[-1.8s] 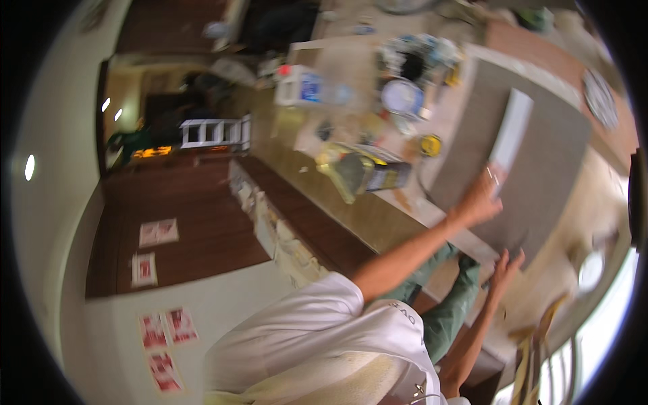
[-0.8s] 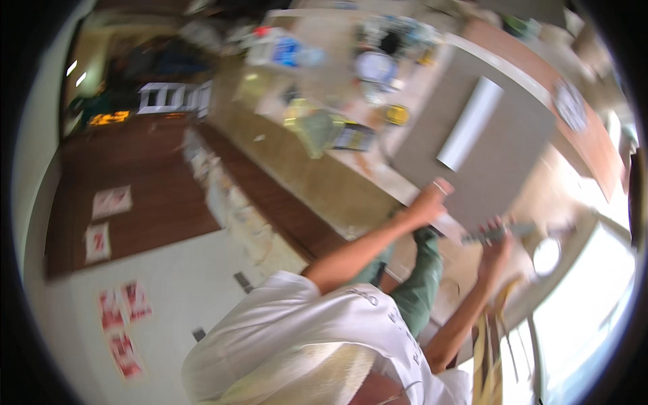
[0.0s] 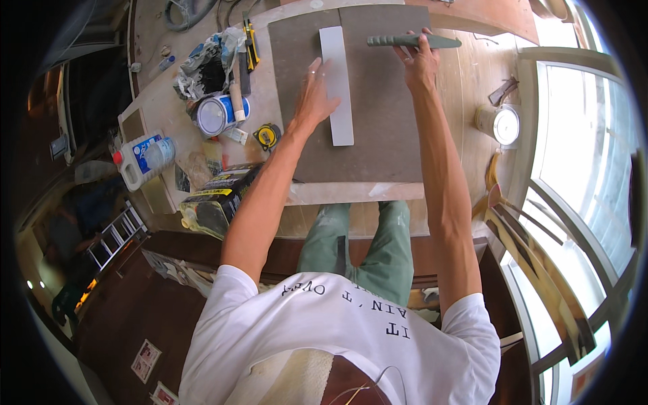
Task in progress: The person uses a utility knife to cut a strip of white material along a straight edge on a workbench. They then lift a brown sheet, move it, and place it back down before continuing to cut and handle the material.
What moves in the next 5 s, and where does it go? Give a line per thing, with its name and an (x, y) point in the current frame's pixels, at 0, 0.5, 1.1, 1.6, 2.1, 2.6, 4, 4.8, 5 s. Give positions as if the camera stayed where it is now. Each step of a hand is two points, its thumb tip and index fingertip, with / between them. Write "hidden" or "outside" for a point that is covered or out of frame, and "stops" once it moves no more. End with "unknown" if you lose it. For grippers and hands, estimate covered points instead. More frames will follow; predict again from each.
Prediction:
gray-green utility knife: (413, 42) (386, 34) (403, 50) (361, 75) (353, 63) (356, 95) (359, 113) (433, 110) (448, 87)
right hand: (422, 38)/(423, 31) (395, 28)/(398, 23) (409, 40)/(410, 37) (354, 74)/(363, 76) (348, 72)/(355, 72) (346, 108)/(356, 105) (353, 121)/(360, 118) (420, 116)/(428, 116) (434, 87)/(442, 92)

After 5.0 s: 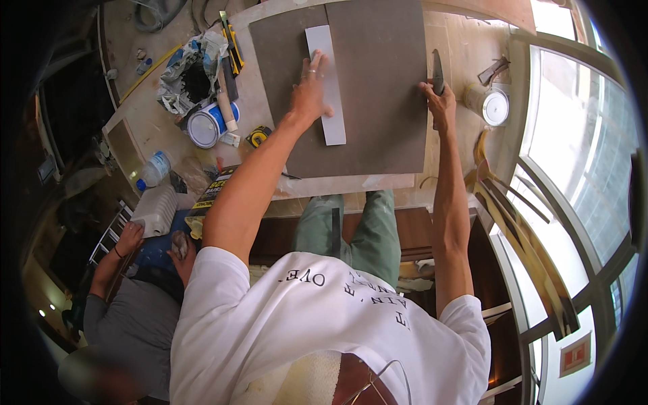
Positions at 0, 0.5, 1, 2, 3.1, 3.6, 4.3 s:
gray-green utility knife: (438, 83) (436, 88) (451, 96) (488, 113) (472, 121) (503, 96) (504, 169)
left hand: (329, 111)/(325, 56) (329, 113)/(325, 58) (330, 111)/(326, 57) (375, 202)/(352, 186) (397, 217)/(386, 209) (459, 155)/(446, 142) (468, 160)/(447, 129)
right hand: (425, 83)/(432, 87) (415, 98)/(420, 106) (436, 101)/(437, 99) (478, 118)/(476, 115) (468, 127)/(467, 122) (498, 105)/(493, 97) (496, 174)/(498, 164)

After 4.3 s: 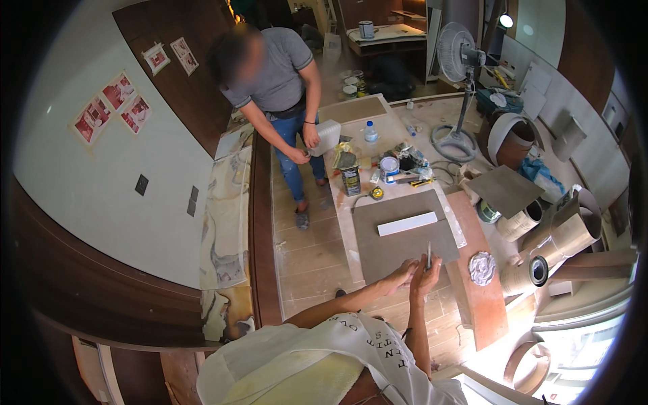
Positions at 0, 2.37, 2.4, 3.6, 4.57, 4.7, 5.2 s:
white straightedge strip: (407, 224) (407, 223) (407, 224) (384, 227) stops
gray-green utility knife: (428, 260) (407, 290) (408, 289) (415, 240) hidden hidden hidden
brown laminate sheet, wider piece: (410, 249) (409, 258) (409, 258) (395, 253) stops
left hand: (416, 260)/(416, 261) (381, 239)/(383, 224) (381, 239)/(383, 224) (352, 244)/(355, 232) stops
right hand: (425, 258)/(430, 253) (406, 280)/(404, 284) (405, 280)/(403, 284) (411, 236)/(413, 237) (408, 231)/(408, 233) stops

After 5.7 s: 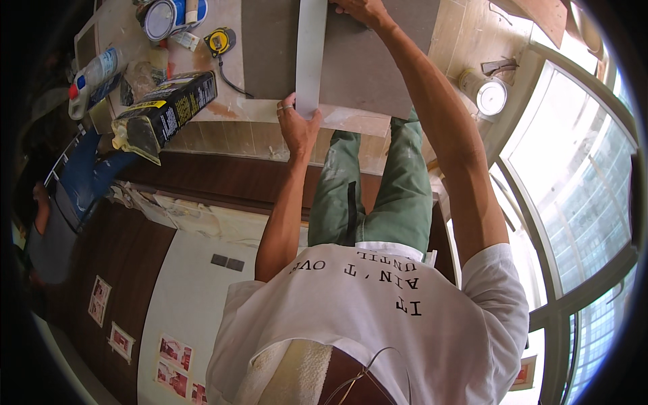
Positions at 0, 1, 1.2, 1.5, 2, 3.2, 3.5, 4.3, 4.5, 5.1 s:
gray-green utility knife: hidden (354, 2) (362, 6) (391, 9) outside hidden hidden (395, 11) (410, 62) (360, 96)
left hand: (317, 109)/(296, 95) (317, 109)/(296, 95) (317, 108)/(296, 95) (318, 109)/(297, 95) (318, 110)/(297, 96) (317, 110)/(297, 96) (317, 111)/(296, 97) (310, 98)/(285, 71) (309, 75)/(304, 31) (303, 84)/(315, 29)
right hand: outside outside outside outside (336, 4)/outside (335, 4)/outside (335, 4)/outside (377, 0)/outside (399, 53)/(396, 50) (349, 89)/(358, 84)

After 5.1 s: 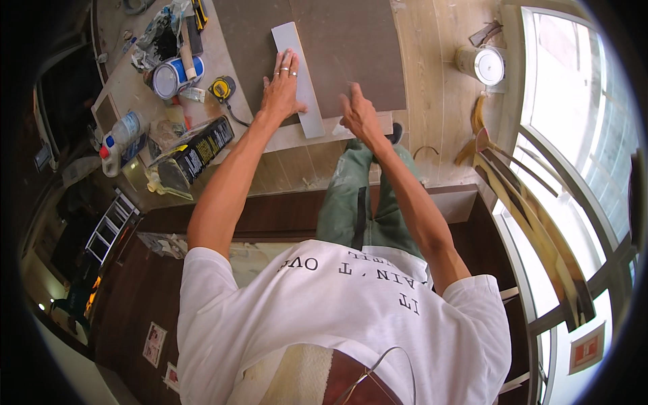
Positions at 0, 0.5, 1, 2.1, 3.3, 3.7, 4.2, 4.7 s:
gray-green utility knife: (354, 101) (317, 70) (326, 103) (318, 75) (323, 76) (320, 82) (332, 136) (337, 132)
right hand: (342, 98)/(350, 91) (312, 78)/(321, 77) (323, 115)/(329, 111) (312, 90)/(322, 84) (321, 90)/(328, 86) (321, 94)/(326, 92) (329, 145)/(335, 140) (331, 138)/(338, 132)

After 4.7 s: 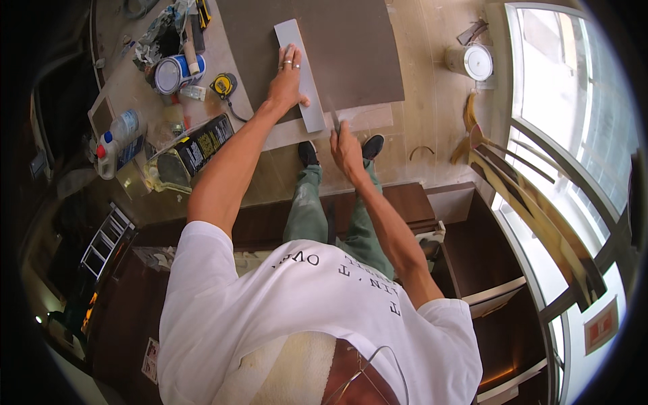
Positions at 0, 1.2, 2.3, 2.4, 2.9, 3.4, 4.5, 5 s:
white straightedge strip: (301, 75) (302, 74) (302, 74) (302, 75) (304, 74) (308, 75) (291, 147) (290, 162)
gray-green utility knife: (338, 127) (375, 103) (416, 66) (422, 66) (409, 50) (410, 46) (355, 39) (355, 39)
brown laminate sheet, wider piece: (349, 44) (349, 44) (360, 43) (364, 37) (343, 19) (334, 12) (313, 14) (313, 14)
brown laminate sheet, narrower piece: (254, 53) (254, 53) (254, 53) (254, 53) (254, 53) (254, 53) (254, 53) (231, 63)
left hand: (306, 100)/(297, 48) (306, 101)/(298, 49) (304, 103)/(298, 50) (304, 102)/(297, 50) (307, 103)/(299, 50) (313, 102)/(306, 52) (306, 162)/(284, 153) (303, 178)/(282, 168)
right hand: (332, 132)/(339, 126) (371, 107)/(378, 101) (403, 65)/(408, 69) (410, 66)/(415, 70) (400, 53)/(406, 60) (406, 52)/(412, 43) (317, 100)/(327, 82) (319, 106)/(334, 99)

